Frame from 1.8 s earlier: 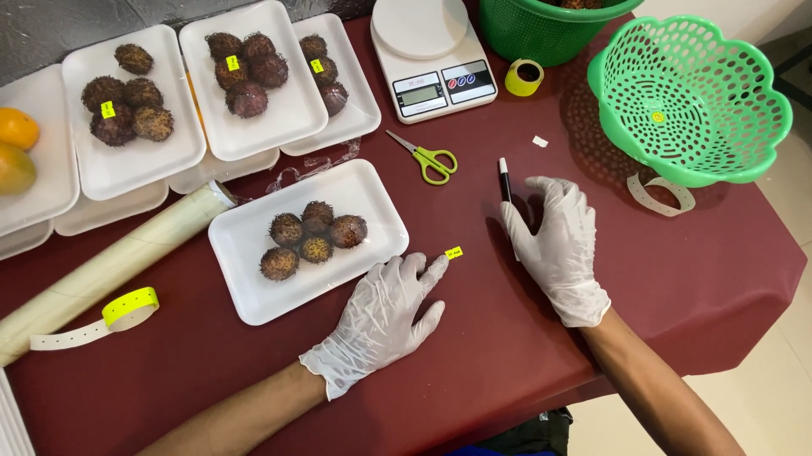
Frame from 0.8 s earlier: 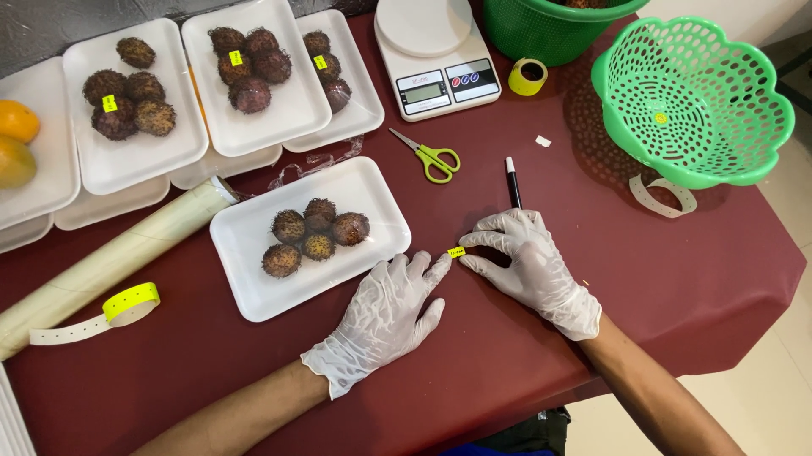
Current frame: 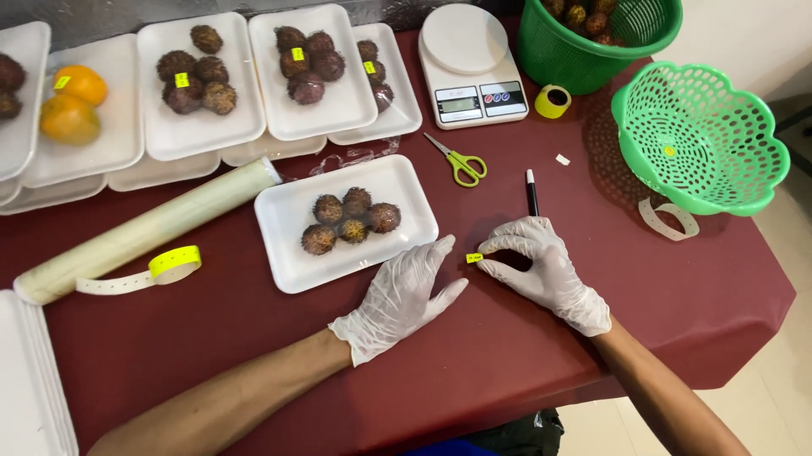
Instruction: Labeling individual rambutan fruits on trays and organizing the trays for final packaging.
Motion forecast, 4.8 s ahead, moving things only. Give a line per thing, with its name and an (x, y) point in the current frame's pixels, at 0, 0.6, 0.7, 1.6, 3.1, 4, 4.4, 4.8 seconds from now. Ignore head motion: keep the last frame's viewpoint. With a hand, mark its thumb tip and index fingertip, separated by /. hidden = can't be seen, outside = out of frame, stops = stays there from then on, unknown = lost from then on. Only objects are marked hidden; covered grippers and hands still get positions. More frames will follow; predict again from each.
small yellow label sticker: (475, 257) (457, 267) (456, 267) (432, 228) (363, 186) (348, 173) (346, 179) (335, 174)
left hand: (464, 275)/(452, 235) (462, 277)/(460, 242) (463, 281)/(459, 241) (435, 237)/(422, 197) (356, 193)/(336, 150) (351, 191)/(333, 151) (348, 185)/(331, 168) (337, 176)/(321, 165)
right hand: (474, 264)/(480, 249) (463, 271)/(467, 259) (463, 272)/(467, 259) (489, 197)/(474, 184) (359, 195)/(362, 186) (351, 169)/(361, 167) (346, 172)/(360, 166) (345, 166)/(345, 164)

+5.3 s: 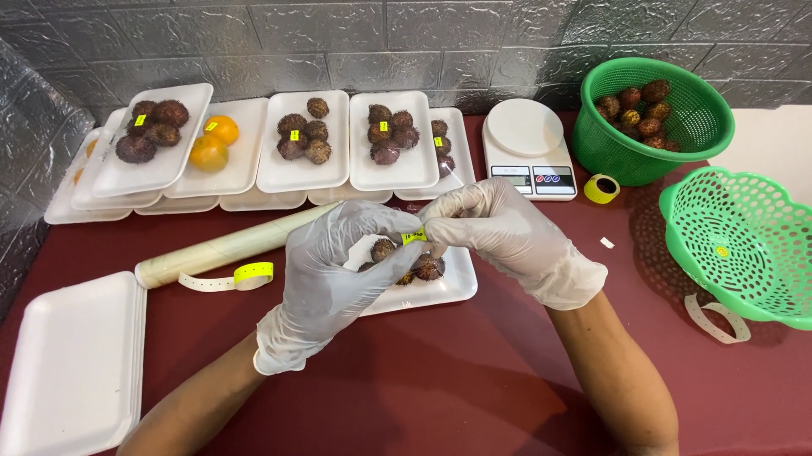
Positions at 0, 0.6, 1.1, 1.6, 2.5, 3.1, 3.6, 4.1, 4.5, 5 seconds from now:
small yellow label sticker: (414, 237) (418, 248) (417, 245) (418, 248) (422, 257) (423, 258) (422, 256) (414, 250) stops
left hand: (421, 242)/(413, 226) (422, 260)/(407, 223) (421, 253)/(410, 224) (429, 265)/(415, 229) (433, 268)/(423, 232) (432, 265)/(425, 237) (428, 258)/(425, 237) (419, 257)/(416, 231) (419, 252)/(413, 231) (420, 248)/(413, 231)
right hand: (432, 232)/(431, 245) (415, 244)/(415, 241) (419, 243)/(416, 234) (419, 246)/(415, 238) (431, 257)/(424, 248) (434, 253)/(427, 248) (426, 254)/(421, 245) (414, 249)/(412, 240) (409, 248)/(410, 243) (409, 246)/(411, 248)

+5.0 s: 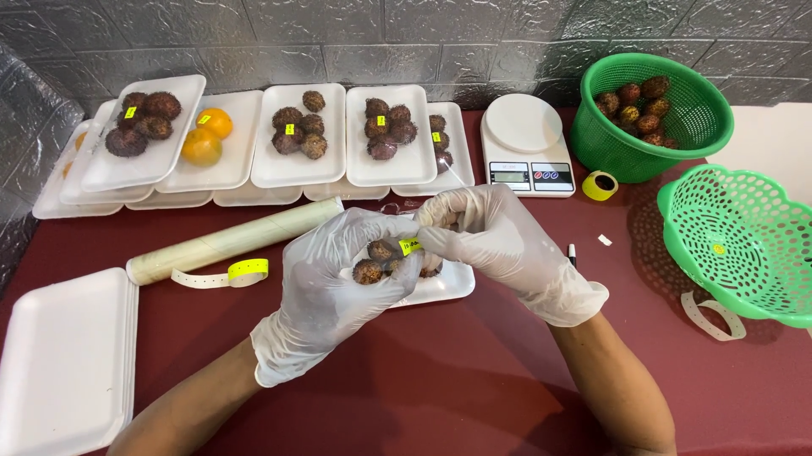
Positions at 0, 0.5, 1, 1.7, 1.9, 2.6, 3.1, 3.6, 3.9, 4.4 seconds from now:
left hand: (419, 246)/(411, 228) (418, 248)/(411, 226) (417, 246)/(408, 223) (422, 261)/(415, 236) (420, 256)/(415, 229) (416, 252)/(417, 239) (416, 253)/(417, 239) (413, 245)/(411, 222) (415, 245)/(411, 223) (391, 233)/(409, 226)
right hand: (407, 244)/(409, 245) (405, 243)/(413, 241) (416, 238)/(416, 241) (416, 255)/(413, 245) (416, 253)/(414, 247) (425, 251)/(419, 255) (421, 250)/(417, 255) (432, 234)/(426, 245) (424, 236)/(415, 239) (423, 243)/(418, 250)

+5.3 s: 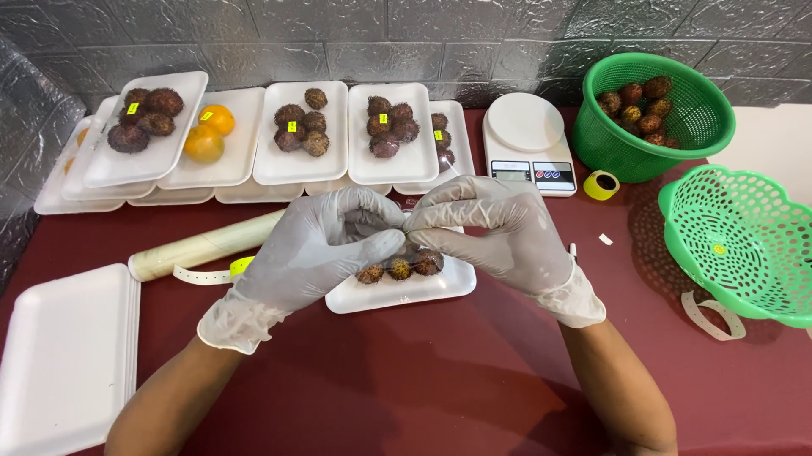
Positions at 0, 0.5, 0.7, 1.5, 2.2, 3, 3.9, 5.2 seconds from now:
left hand: (399, 240)/(404, 223) (405, 225)/(397, 218) (407, 231)/(398, 220) (410, 244)/(405, 229) (405, 262)/(415, 242) (405, 261)/(414, 241) (419, 245)/(413, 238) (387, 225)/(400, 261)
right hand: (415, 238)/(411, 223) (429, 235)/(418, 241) (427, 239)/(417, 243) (424, 247)/(420, 248) (426, 248)/(427, 249) (424, 239)/(433, 259) (428, 239)/(426, 247) (441, 226)/(437, 239)

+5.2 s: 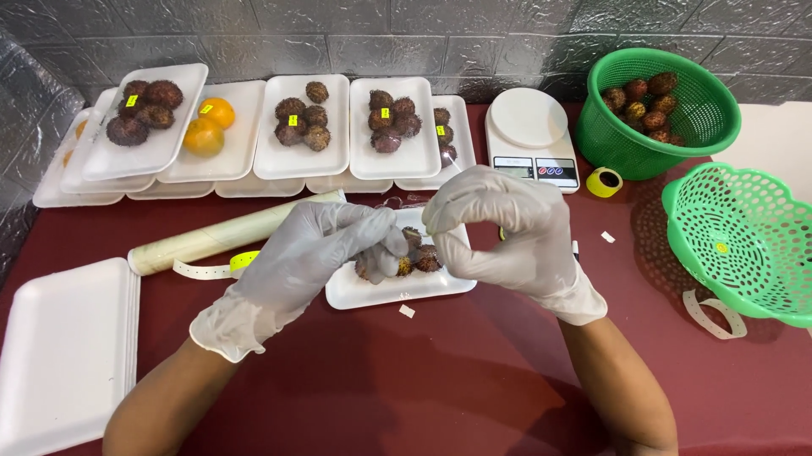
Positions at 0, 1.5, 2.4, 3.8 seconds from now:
small yellow label sticker: (426, 231) (412, 242) stops
left hand: (388, 221)/(401, 258) (391, 231)/(394, 248) (392, 240)/(399, 241) (399, 237)/(391, 250)
right hand: (444, 222)/(439, 235) (416, 266)/(419, 219) (424, 229)/(425, 239) (424, 215)/(415, 212)

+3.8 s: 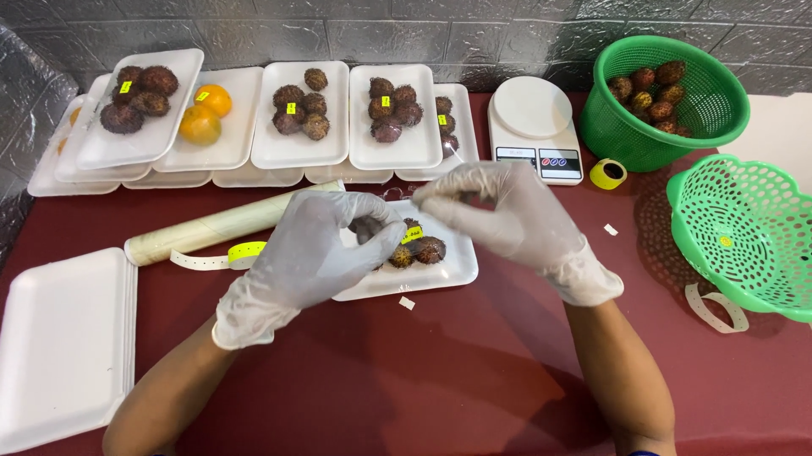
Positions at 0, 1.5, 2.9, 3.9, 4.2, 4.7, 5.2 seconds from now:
small yellow label sticker: hidden (402, 221) (405, 237) stops
white foam tray of five rambutans: (402, 250) (402, 250) (402, 250) (402, 250) (402, 250) (395, 259) (393, 268)
left hand: (399, 228)/(390, 242) (400, 232)/(394, 234) (395, 230)/(393, 224) (351, 192)/(341, 193) (350, 193)/(342, 193) (357, 206)/(354, 199) (362, 210)/(358, 215)
right hand: (425, 205)/(415, 202) (431, 268)/(443, 249) (430, 267)/(435, 242) (471, 223)/(447, 199) (462, 219)/(450, 205) (459, 218)/(448, 191) (429, 221)/(430, 215)

